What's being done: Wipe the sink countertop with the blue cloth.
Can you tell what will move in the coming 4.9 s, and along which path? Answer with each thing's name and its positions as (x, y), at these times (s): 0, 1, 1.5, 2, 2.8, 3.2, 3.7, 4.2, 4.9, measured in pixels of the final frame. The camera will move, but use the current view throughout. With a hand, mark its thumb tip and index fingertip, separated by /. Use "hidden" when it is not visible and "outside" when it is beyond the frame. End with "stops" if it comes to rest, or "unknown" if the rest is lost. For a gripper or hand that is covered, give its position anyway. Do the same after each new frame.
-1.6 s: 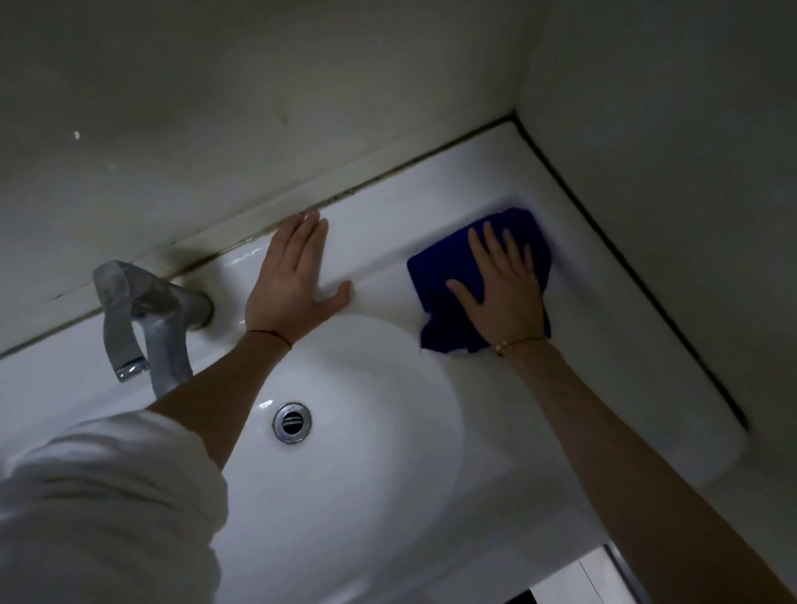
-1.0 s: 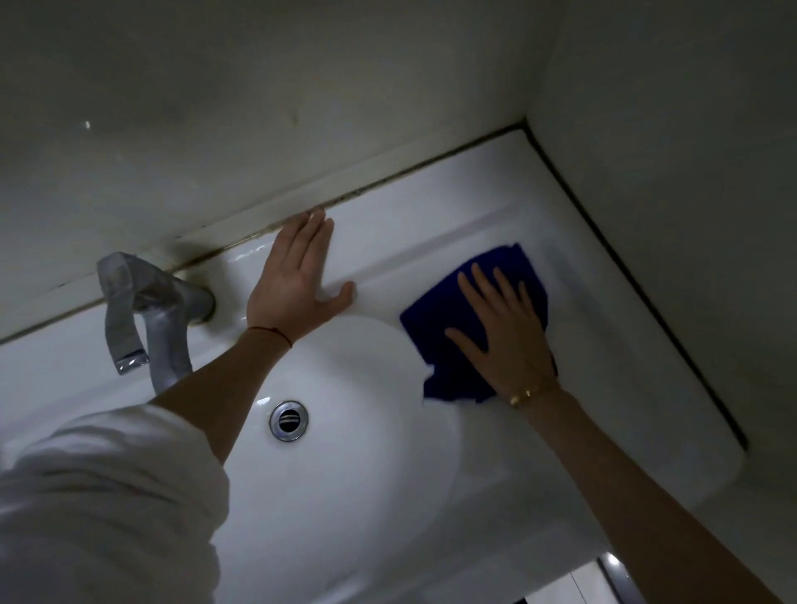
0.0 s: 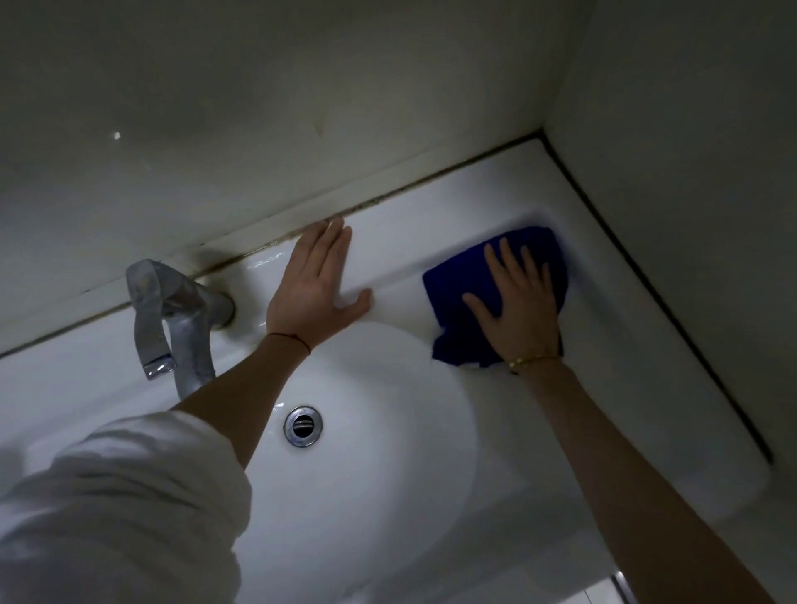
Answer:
blue cloth: (496, 295) (520, 325) (507, 347) (502, 358) (510, 298) (490, 341) (495, 352) (498, 340) (592, 500)
left hand: (366, 283)/(340, 229) (365, 283)/(339, 229) (365, 283)/(339, 229) (366, 283)/(339, 228) (365, 283)/(340, 229) (365, 283)/(339, 229) (365, 282)/(339, 228) (366, 284)/(339, 229) (436, 387)/(435, 328)
right hand: (468, 292)/(492, 250) (500, 321)/(510, 279) (493, 343)/(491, 303) (485, 356)/(481, 317) (490, 293)/(505, 254) (475, 339)/(473, 298) (476, 352)/(473, 311) (483, 336)/(483, 298) (582, 494)/(580, 446)

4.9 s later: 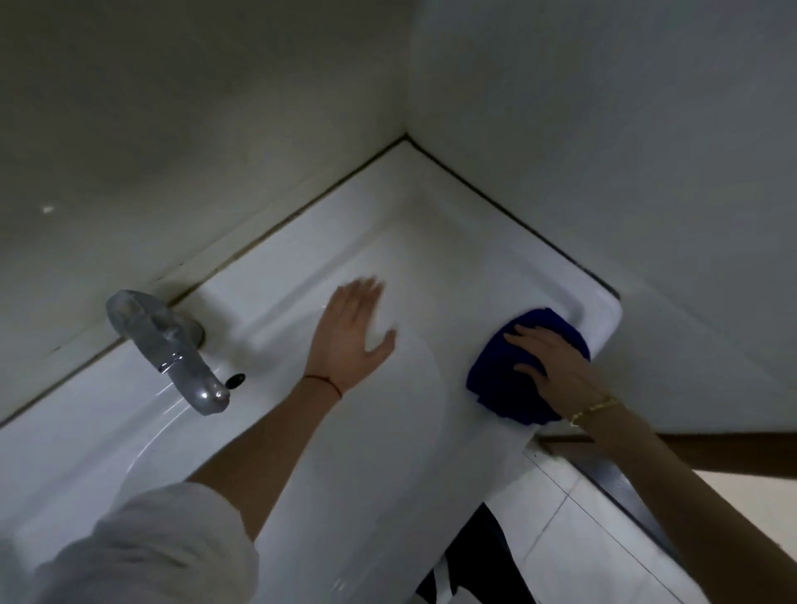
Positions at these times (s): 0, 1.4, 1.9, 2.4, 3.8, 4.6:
blue cloth: (527, 365) (575, 355) (551, 390) (557, 387) (497, 449) (556, 376)
left hand: (393, 327)/(377, 285) (505, 435)/(464, 401) (496, 480)/(452, 437) (468, 516)/(426, 472) stops
right hand: (519, 364)/(507, 334) (564, 347)/(557, 341) (533, 415)/(525, 383) (538, 396)/(531, 377) (482, 462)/(472, 434) (530, 368)/(542, 373)

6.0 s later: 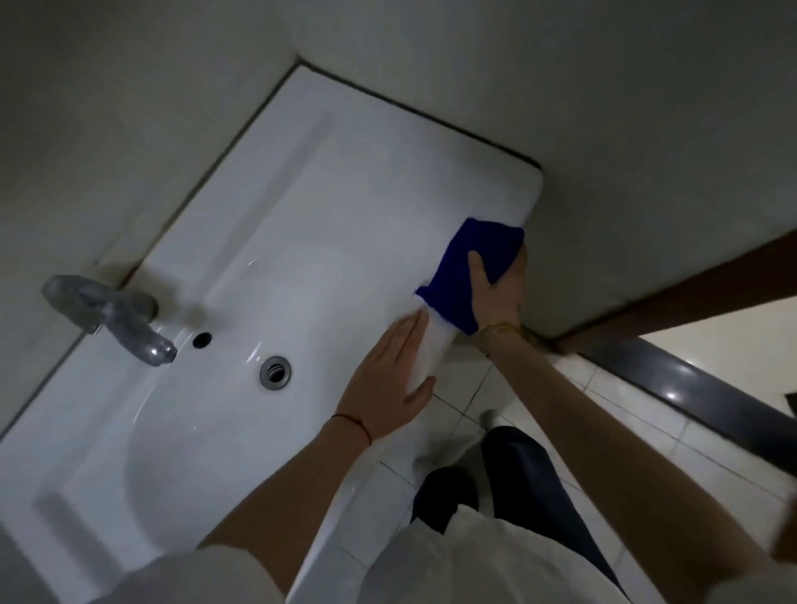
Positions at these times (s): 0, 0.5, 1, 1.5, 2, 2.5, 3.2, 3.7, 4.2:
blue cloth: (472, 270) (460, 296) (467, 281) (486, 248) (459, 291) (381, 416) (376, 420) (394, 392) (389, 401)
left hand: (432, 371)/(418, 313) (429, 374)/(417, 320) (429, 374)/(416, 316) (425, 380)/(408, 325) (363, 483)/(345, 422) (321, 548)/(307, 483) (321, 547)/(304, 485) (321, 549)/(305, 485) (330, 537)/(314, 473)
right hand: (472, 250)/(514, 243) (456, 280)/(496, 268) (466, 263)/(506, 251) (484, 228)/(533, 226) (454, 274)/(505, 266) (377, 407)/(423, 382) (371, 409)/(416, 389) (388, 381)/(432, 364) (385, 387)/(432, 369)

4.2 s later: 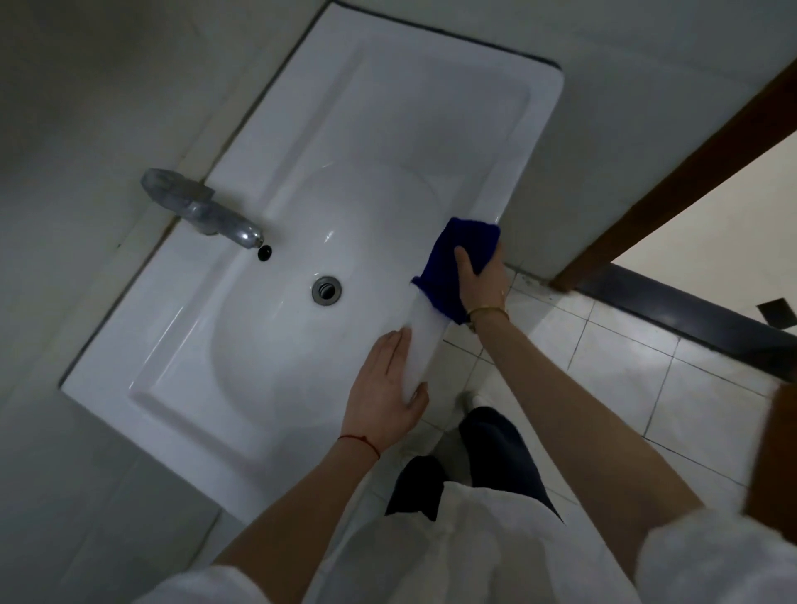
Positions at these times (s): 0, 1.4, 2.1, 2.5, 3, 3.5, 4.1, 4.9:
blue cloth: (458, 266) (524, 135) (527, 131) (490, 204) (441, 305) (385, 413) (363, 458) (353, 460)
left hand: (423, 381)/(401, 329) (497, 226)/(474, 189) (495, 229)/(470, 193) (463, 296)/(438, 254) (410, 400)/(389, 358) (331, 500)/(319, 457) (331, 502)/(318, 466) (278, 502)/(255, 467)
right hand: (458, 247)/(491, 236) (529, 114)/(560, 114) (528, 109)/(559, 110) (487, 189)/(524, 175) (437, 292)/(469, 271) (380, 402)/(421, 373) (352, 446)/(400, 415) (333, 469)/(319, 427)

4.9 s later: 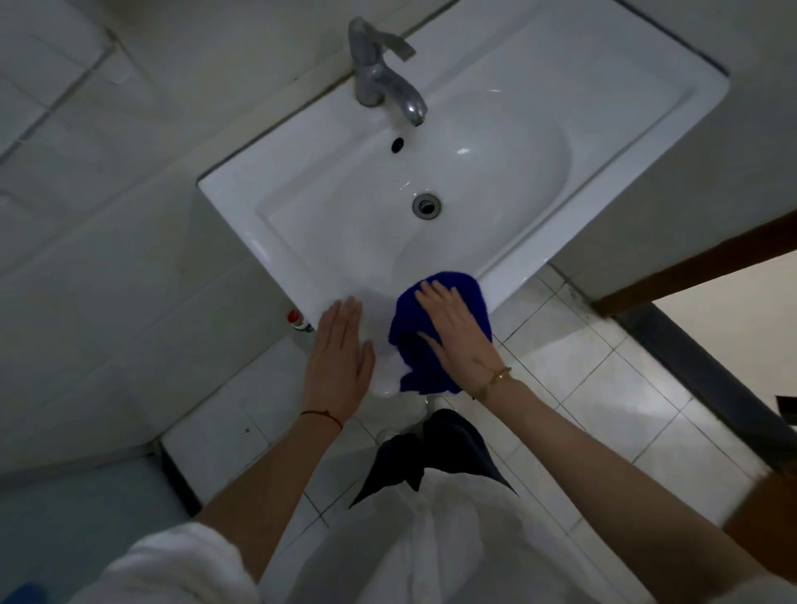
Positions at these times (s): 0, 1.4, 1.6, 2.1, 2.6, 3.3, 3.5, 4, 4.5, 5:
blue cloth: (440, 331) (328, 155) (301, 165) (298, 159) (303, 152) (283, 169) (306, 152) (289, 163) (283, 168) (274, 175)
left hand: (367, 338)/(352, 307) (290, 236)/(245, 228) (289, 239)/(244, 230) stops
right hand: (419, 332)/(420, 294) (318, 159)/(299, 138) (293, 191)/(269, 163) (287, 185)/(265, 150) (293, 183)/(269, 145) (279, 197)/(243, 165) (302, 178)/(272, 147) (281, 191)/(251, 161) (263, 186)/(242, 155) (248, 184)/(230, 164)

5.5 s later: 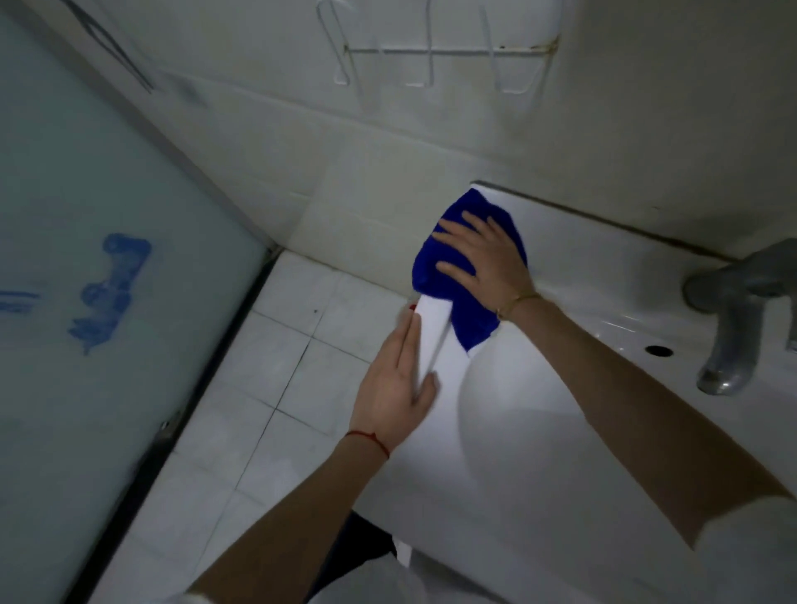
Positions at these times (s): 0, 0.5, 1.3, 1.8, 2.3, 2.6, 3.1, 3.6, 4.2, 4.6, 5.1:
blue cloth: (471, 264) (450, 296) (386, 431) (369, 482) (407, 398) (423, 347) (412, 364) (395, 394) (375, 436) (369, 457) (447, 542)
left hand: (433, 369)/(408, 314) (410, 422)/(388, 358) (400, 345)/(433, 324) (402, 338)/(433, 323) (410, 302)/(441, 285) (420, 256)/(455, 247) (419, 250)/(452, 246) (418, 255)/(452, 248) (419, 278)/(453, 254) (411, 342)/(451, 318) (423, 379)/(443, 327)
right hand: (439, 259)/(438, 235) (414, 288)/(451, 241) (355, 412)/(411, 381) (335, 453)/(392, 432) (375, 372)/(432, 355) (397, 320)/(453, 306) (393, 332)/(444, 327) (385, 359)/(432, 361) (364, 394)/(414, 405) (357, 416)/(407, 422) (437, 502)/(449, 511)

